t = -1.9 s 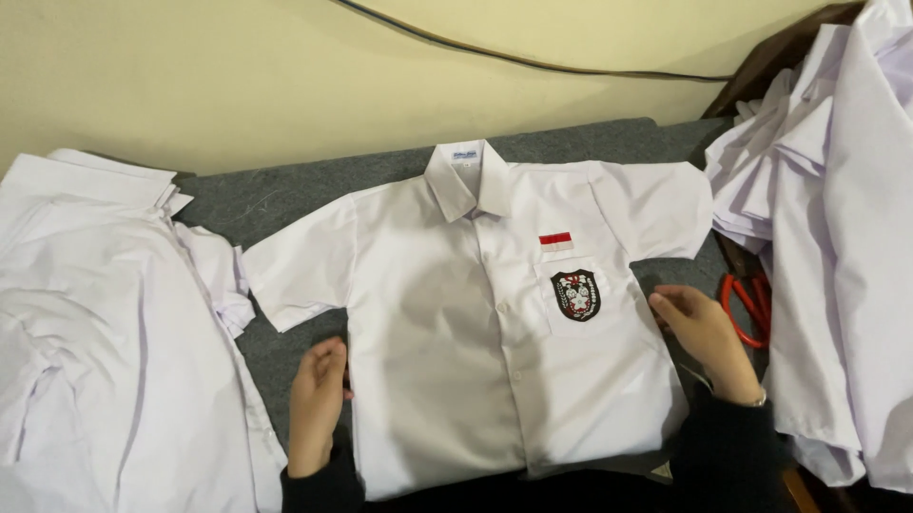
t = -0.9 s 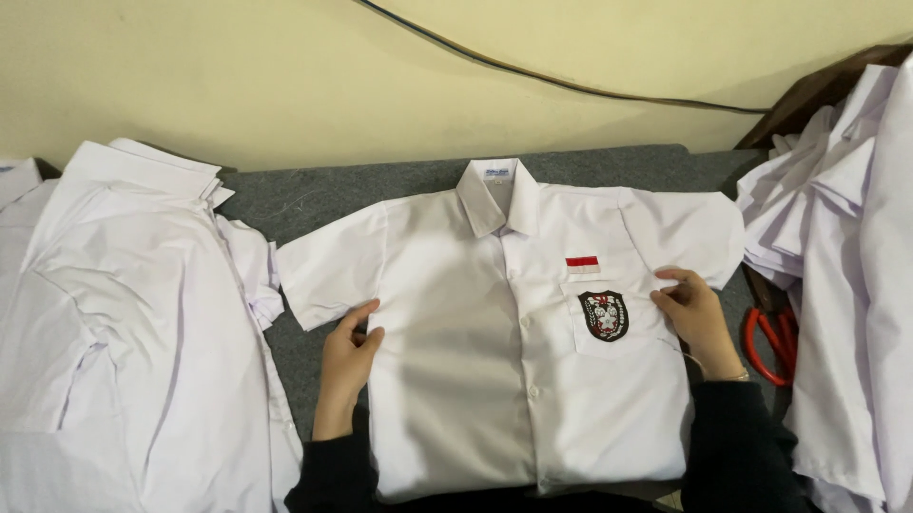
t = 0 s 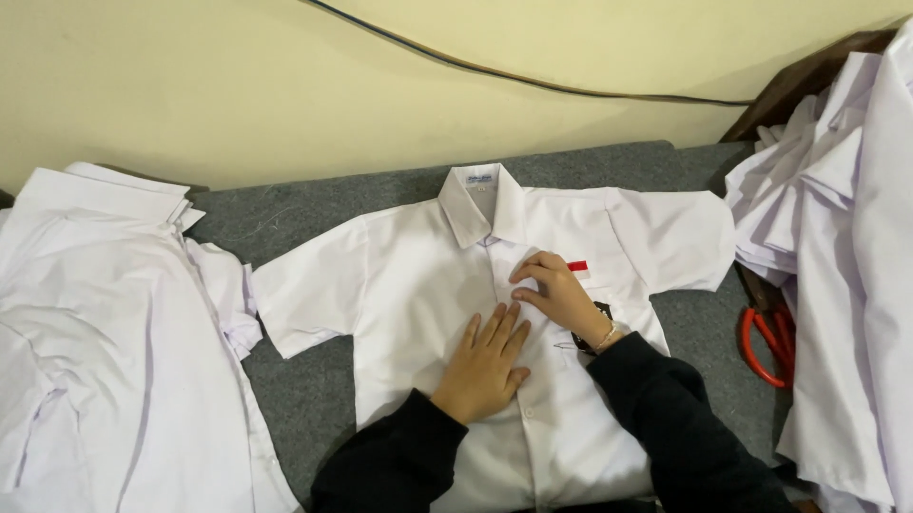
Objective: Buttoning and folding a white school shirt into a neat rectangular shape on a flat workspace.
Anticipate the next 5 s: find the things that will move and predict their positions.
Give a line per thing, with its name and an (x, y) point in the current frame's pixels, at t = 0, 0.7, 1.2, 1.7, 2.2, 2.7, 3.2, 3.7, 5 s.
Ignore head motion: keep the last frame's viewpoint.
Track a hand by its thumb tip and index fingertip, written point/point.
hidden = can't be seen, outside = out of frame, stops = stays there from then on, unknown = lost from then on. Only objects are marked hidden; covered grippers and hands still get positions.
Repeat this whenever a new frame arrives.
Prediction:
left hand: (527, 369)/(527, 322) (528, 368)/(527, 321) (530, 368)/(527, 323) (528, 366)/(527, 320) (529, 367)/(527, 320) (529, 367)/(527, 321) (530, 370)/(528, 321) (530, 371)/(528, 324) (354, 179)/(349, 177)
right hand: (512, 296)/(511, 283) (535, 262)/(537, 267) (647, 140)/(635, 151) (704, 127)/(697, 126) (697, 132)/(680, 133) (681, 118)/(693, 131) (694, 130)/(692, 126) (664, 131)/(680, 147) (729, 173)/(733, 174)

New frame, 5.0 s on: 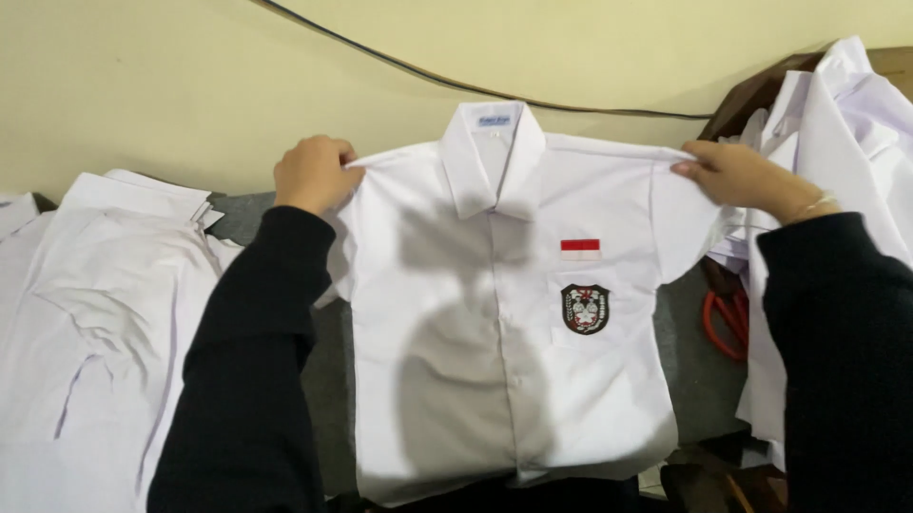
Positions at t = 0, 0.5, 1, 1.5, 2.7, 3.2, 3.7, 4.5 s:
white short-sleeved school shirt: (506, 311) (579, 285) (688, 245) (515, 284) (483, 298) (487, 299) (481, 307) (482, 311)

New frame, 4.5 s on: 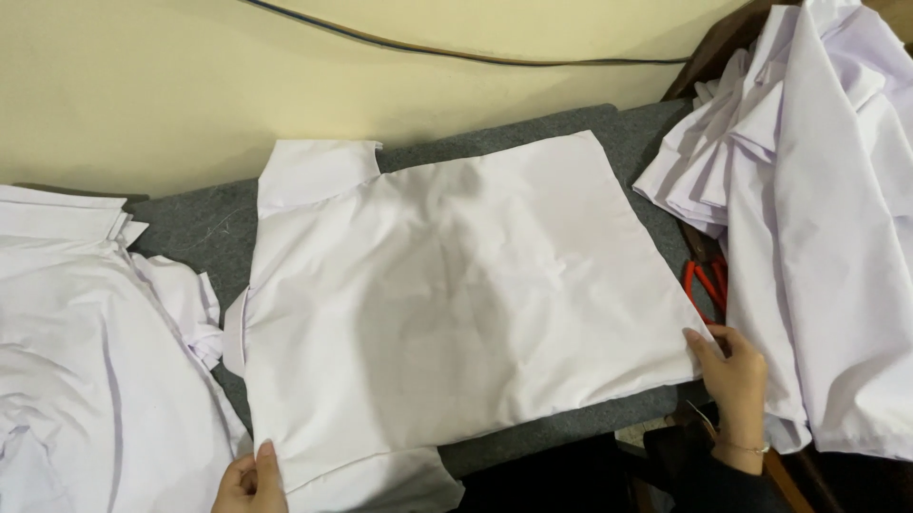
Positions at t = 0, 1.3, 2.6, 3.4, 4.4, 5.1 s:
left hand: (267, 442)/(274, 464) (275, 441)/(276, 451) (280, 470)/(293, 487) (277, 482)/(255, 488) (378, 407)/(331, 375) (377, 406)/(331, 374)
right hand: (689, 332)/(700, 334) (689, 291)/(696, 283) (710, 345)/(729, 362) (698, 356)/(730, 340) (584, 356)/(603, 312) (603, 364)/(630, 315)

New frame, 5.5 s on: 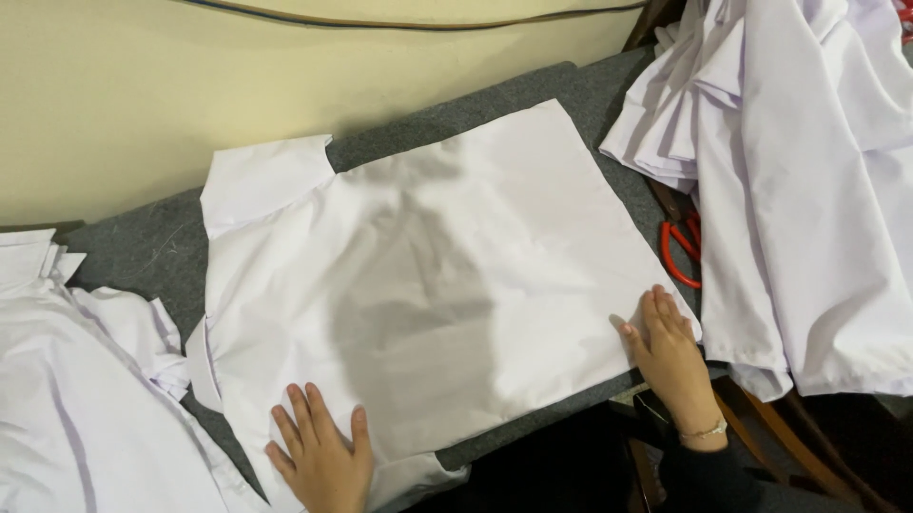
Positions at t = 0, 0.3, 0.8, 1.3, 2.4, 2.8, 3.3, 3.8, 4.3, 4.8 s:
white short-sleeved school shirt: (435, 296) (435, 296) (435, 296) (435, 296) (435, 296) (435, 296) (435, 296) (446, 302) (456, 285) (441, 303)
left hand: (359, 413)/(307, 388) (358, 413)/(308, 387) (341, 372)/(293, 341) (337, 377)/(293, 341) (324, 337)/(289, 305) (226, 406)/(212, 378) (269, 481)/(256, 483) (261, 487)/(265, 498) (284, 476)/(277, 497) (214, 447)/(201, 440)
right hand: (620, 329)/(648, 293) (684, 307)/(682, 293) (524, 314)/(516, 264) (579, 270)/(589, 224) (579, 261)/(597, 218) (607, 254)/(601, 216) (281, 256)/(263, 231) (219, 221)/(206, 229) (212, 214)/(217, 211) (217, 227)/(210, 202)

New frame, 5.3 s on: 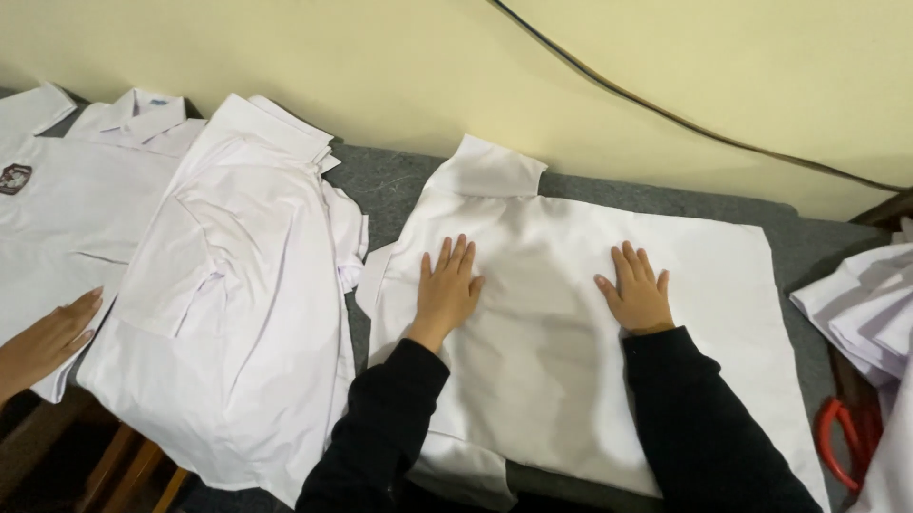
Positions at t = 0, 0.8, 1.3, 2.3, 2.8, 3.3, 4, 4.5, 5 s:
left hand: (480, 276)/(471, 244) (409, 216)/(395, 217) (411, 212)/(396, 229) (420, 188)/(412, 201) (427, 187)/(415, 189) (453, 217)/(441, 192) (453, 252)/(445, 229) (456, 263)/(437, 230) (399, 243)/(387, 243)

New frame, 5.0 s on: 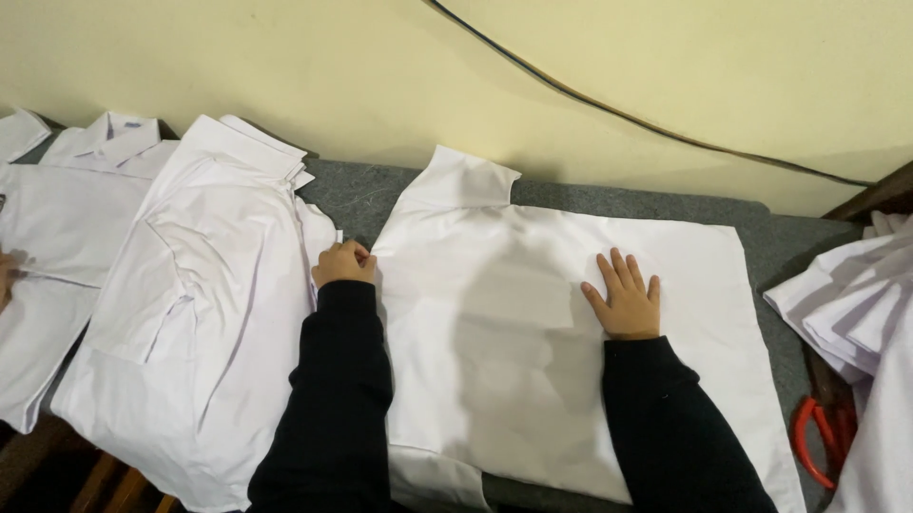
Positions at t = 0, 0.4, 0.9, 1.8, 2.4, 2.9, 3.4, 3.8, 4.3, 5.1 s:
white short-sleeved school shirt: (564, 353) (562, 351) (558, 351) (552, 349) (539, 347) stops
left hand: (375, 259)/(363, 259) (375, 245)/(364, 252) (383, 229)/(366, 243) (399, 207)/(388, 214) (469, 202)/(467, 195) (512, 217)/(517, 207) (525, 236)/(524, 224) (528, 242)/(519, 216) stops
right hand: (583, 281)/(599, 257) (584, 281)/(599, 256) (585, 282)/(600, 257) (627, 276)/(640, 255) (681, 244)/(687, 234) (720, 235)/(729, 231) (591, 255)/(601, 231) (631, 250)/(643, 229) (691, 234)/(708, 222) (734, 227)/(740, 231)

